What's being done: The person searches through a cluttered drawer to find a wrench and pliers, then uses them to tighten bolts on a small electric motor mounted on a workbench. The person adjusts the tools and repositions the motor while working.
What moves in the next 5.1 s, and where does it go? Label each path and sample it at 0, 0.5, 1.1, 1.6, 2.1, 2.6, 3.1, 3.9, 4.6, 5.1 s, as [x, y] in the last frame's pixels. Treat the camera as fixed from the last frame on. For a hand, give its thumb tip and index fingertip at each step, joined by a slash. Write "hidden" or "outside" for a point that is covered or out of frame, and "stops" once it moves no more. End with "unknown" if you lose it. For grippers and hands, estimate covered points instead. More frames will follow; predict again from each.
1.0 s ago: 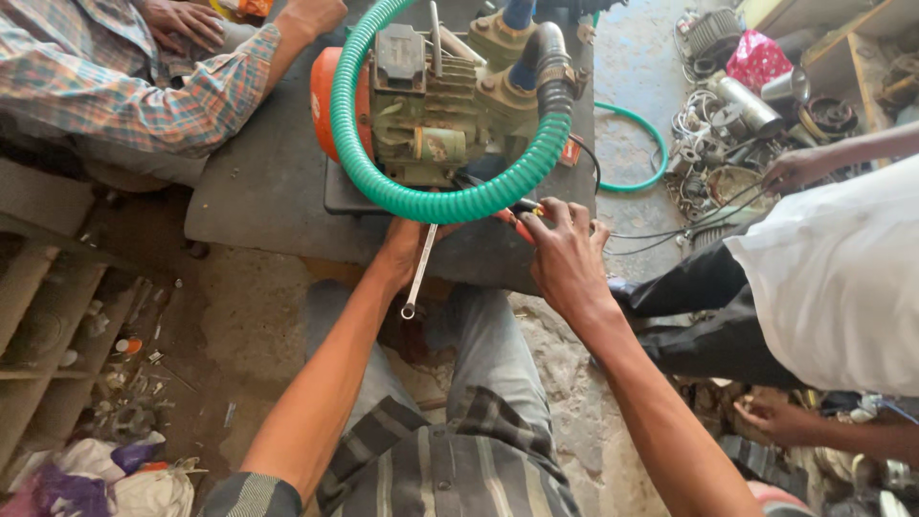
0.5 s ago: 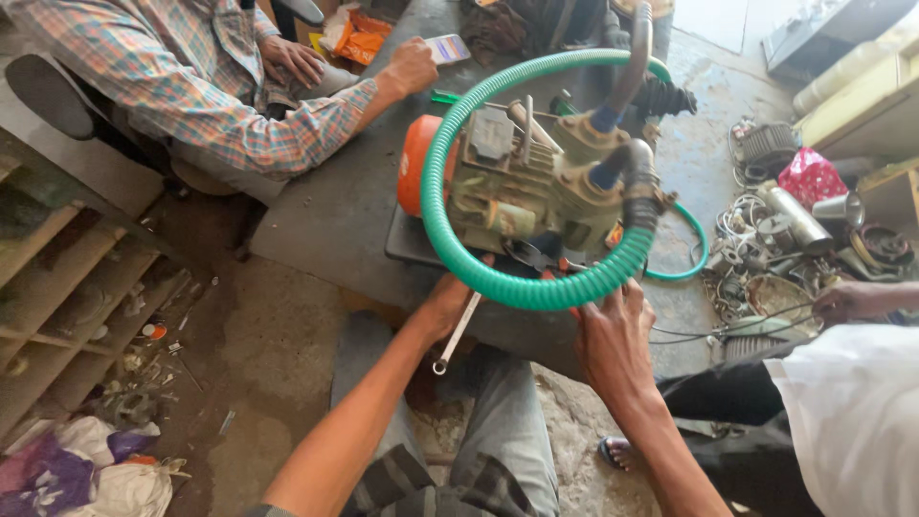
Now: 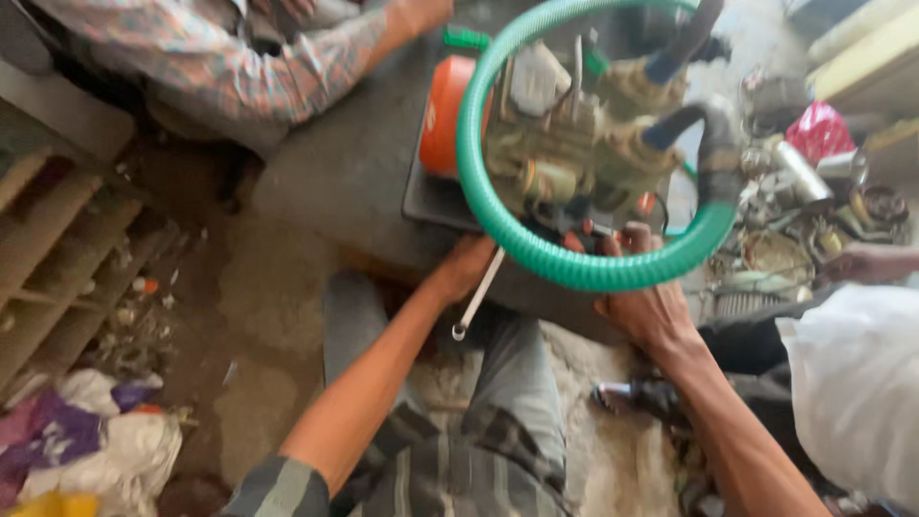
red-handled pliers: [586, 237] [562, 268] [582, 224] [535, 268] [580, 238] [573, 241] [571, 256] [584, 237] [588, 238] [587, 230]
left hand: [500, 230]/[510, 251] [495, 225]/[511, 236] [505, 221]/[515, 233] [503, 228]/[514, 228] [508, 225]/[500, 248] [507, 226]/[500, 248] [504, 223]/[515, 230] [503, 223]/[514, 230] [494, 217]/[506, 222] [497, 221]/[510, 228]
right hand: [598, 287]/[596, 237] [564, 320]/[579, 272] [608, 276]/[581, 231] [524, 316]/[551, 263] [594, 297]/[589, 249] [584, 286]/[579, 250] [577, 306]/[585, 245] [606, 302]/[586, 237] [616, 295]/[594, 231] [607, 279]/[581, 222]

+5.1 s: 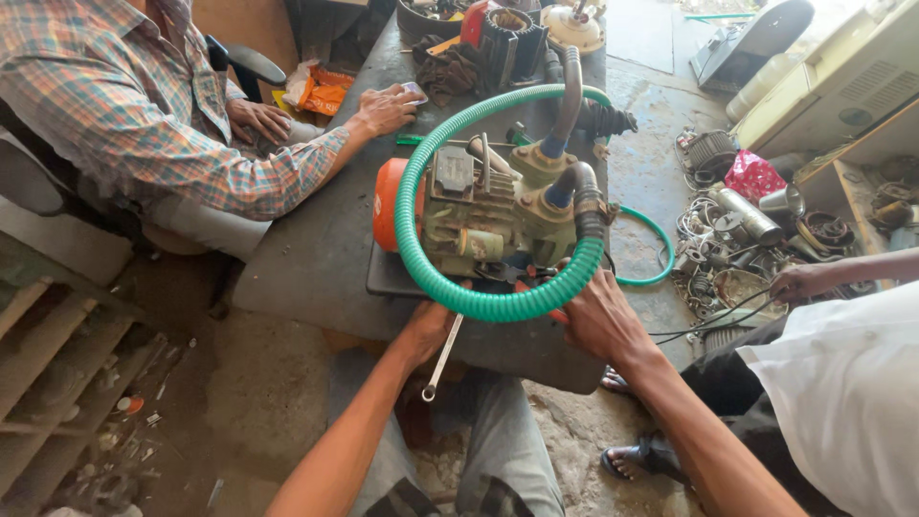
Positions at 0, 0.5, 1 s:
red-handled pliers: [534, 283] [531, 295] [500, 318]
right hand: [562, 325]/[526, 276] [559, 350]/[543, 307] [495, 367]/[510, 335]

